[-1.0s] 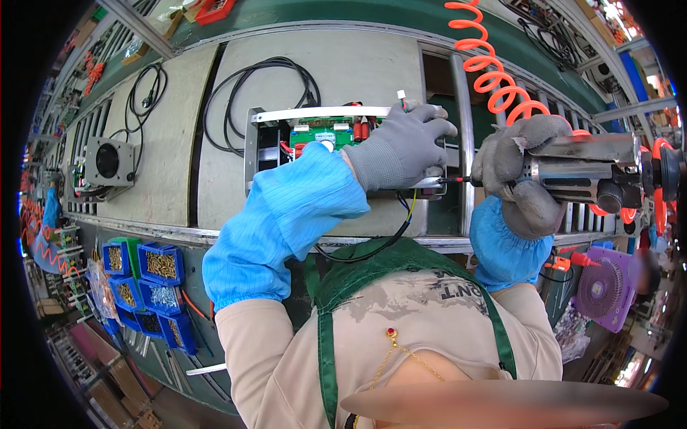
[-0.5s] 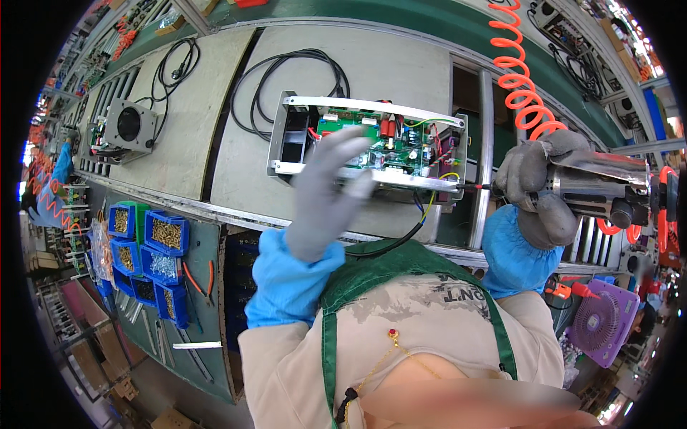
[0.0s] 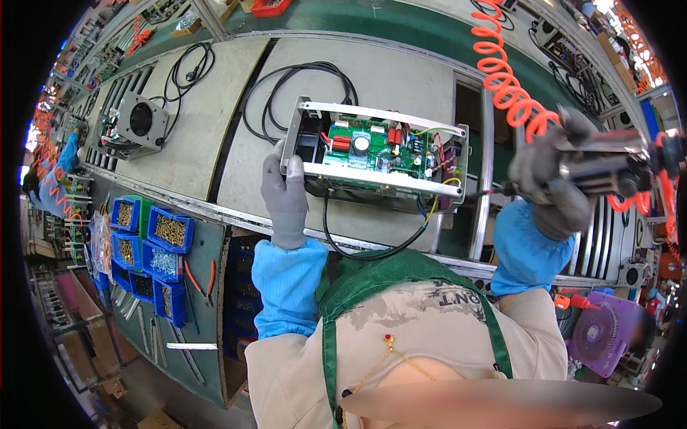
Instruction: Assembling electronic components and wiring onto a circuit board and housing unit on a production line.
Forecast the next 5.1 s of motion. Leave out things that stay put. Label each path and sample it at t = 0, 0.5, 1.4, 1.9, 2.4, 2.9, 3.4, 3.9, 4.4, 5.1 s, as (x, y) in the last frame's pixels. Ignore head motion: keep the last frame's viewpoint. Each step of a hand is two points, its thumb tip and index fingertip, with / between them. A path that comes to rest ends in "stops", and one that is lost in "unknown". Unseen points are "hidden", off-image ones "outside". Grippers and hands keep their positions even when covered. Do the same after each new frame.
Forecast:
open metal housing with green circuit board and power cord: (376, 152) (382, 151) (373, 159) (373, 159) (373, 159) (373, 159) (373, 159) (371, 166) stops
silver pneumatic screwdriver: (596, 169) (493, 112) (552, 129) (606, 141) (538, 83) (522, 72) (521, 69) (521, 56) (493, 35) (490, 34)
small screw: hidden hidden hidden hidden hidden (355, 114) (354, 102) (372, 54) (367, 53) (366, 52)
left hand: (291, 160)/(286, 144) (294, 145)/(294, 131) (209, 243)/(202, 240) (195, 247)/(192, 248) (299, 134)/(311, 127) (340, 116)/(355, 107) (334, 103)/(349, 98) (313, 101)/(322, 93) (316, 98)/(318, 92) (377, 103)/(360, 86)
right hand: (556, 181)/(552, 100) (478, 143)/(472, 123) (540, 146)/(528, 109) (624, 158)/(633, 122) (572, 93)/(565, 40) (547, 80)/(536, 18) (556, 83)/(546, 23) (539, 63)/(535, 17) (472, 35)/outside (462, 38)/outside

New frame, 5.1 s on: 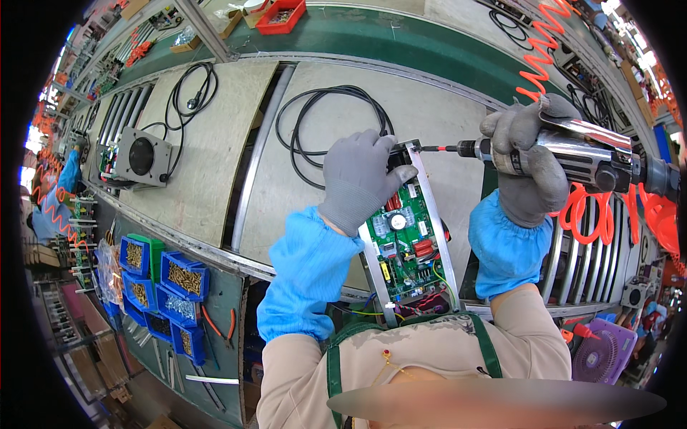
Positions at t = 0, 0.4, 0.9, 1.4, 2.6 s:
silver pneumatic screwdriver: (569, 159) (559, 173) (530, 255) (541, 133) (490, 49)
small screw: (416, 149) (413, 149) (405, 155) (403, 155) hidden
left hand: (410, 172)/(390, 149) (422, 188)/(399, 147) (423, 191)/(399, 148) (431, 188)/(402, 155) (360, 212)/(345, 181)
right hand: (537, 159)/(543, 89) (510, 164)/(528, 94) (490, 230)/(516, 184) (482, 127)/(487, 68) (446, 57)/(430, 25)

